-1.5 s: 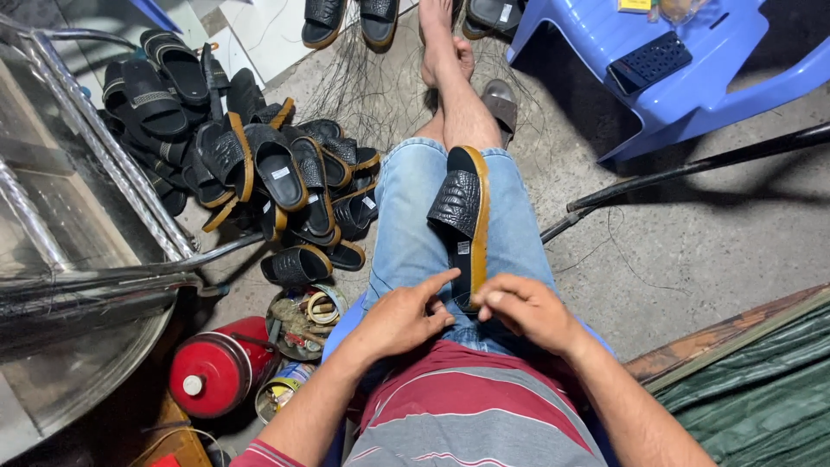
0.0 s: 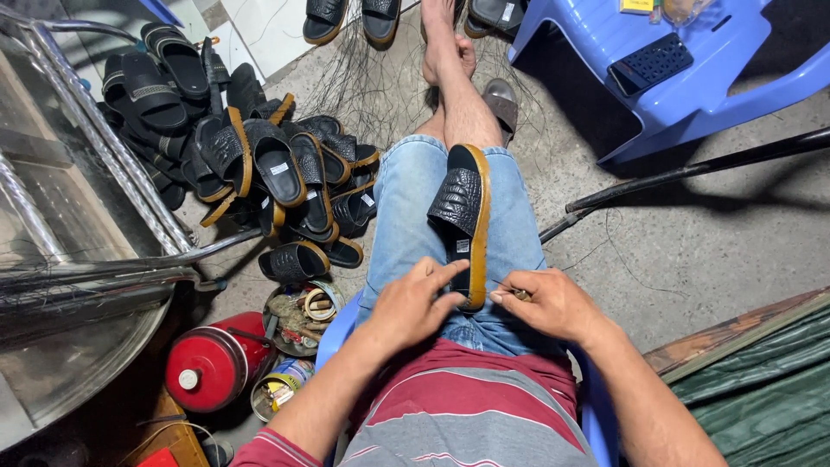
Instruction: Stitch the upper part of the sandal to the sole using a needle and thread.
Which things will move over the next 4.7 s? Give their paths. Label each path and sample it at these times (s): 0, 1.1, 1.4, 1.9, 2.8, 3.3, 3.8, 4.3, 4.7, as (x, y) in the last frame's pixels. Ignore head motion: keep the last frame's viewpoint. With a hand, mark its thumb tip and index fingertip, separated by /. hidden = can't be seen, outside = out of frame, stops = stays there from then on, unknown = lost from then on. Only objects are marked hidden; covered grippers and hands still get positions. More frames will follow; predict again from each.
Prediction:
stitching needle with small handle: (516, 292) (483, 291) (480, 288) (487, 298) (533, 283) (515, 286) (485, 281) (537, 257) (512, 281)
thin black thread: hidden hidden hidden hidden hidden (473, 290) (451, 286) (492, 280) (459, 291)
left hand: (465, 302)/(474, 270) (471, 298)/(469, 294) (473, 297)/(473, 293) (472, 300)/(477, 294) (472, 303)/(484, 268) (440, 309)/(450, 268) (443, 284)/(449, 257) (440, 297)/(448, 293) (414, 277)/(432, 291)
right hand: (498, 299)/(501, 299) (498, 303)/(481, 297) (491, 300)/(481, 292) (487, 302)/(477, 294) (508, 283)/(505, 282) (488, 283)/(488, 296) (466, 281)/(462, 273) (561, 259)/(552, 236) (489, 285)/(484, 282)

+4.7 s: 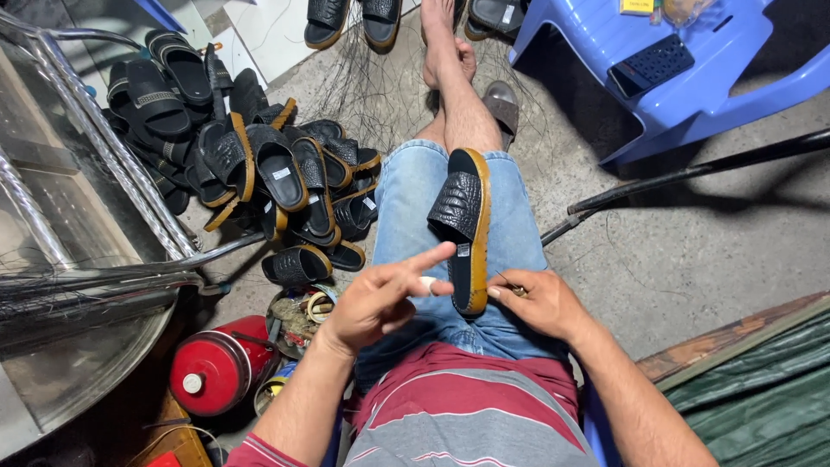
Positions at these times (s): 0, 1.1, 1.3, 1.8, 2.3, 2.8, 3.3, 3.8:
stitching needle with small handle: (515, 288) (484, 295) (486, 296) (485, 296) (482, 296) (481, 298) (524, 291) (475, 304)
thin black thread: (462, 300) (455, 294) (456, 296) (458, 300) (459, 303) (475, 299) (490, 295) (462, 304)
left hand: (417, 286)/(434, 300) (424, 280)/(435, 263) (472, 305)/(467, 294) (478, 301)/(476, 297) (450, 325)/(448, 320) (459, 300)/(477, 274) (470, 305)/(483, 270) (454, 306)/(450, 266)
right hand: (492, 292)/(487, 289) (497, 302)/(481, 291) (502, 301)/(484, 294) (498, 306)/(484, 298) (492, 307)/(483, 300) (492, 313)/(479, 298) (499, 298)/(496, 293) (480, 306)/(467, 300)

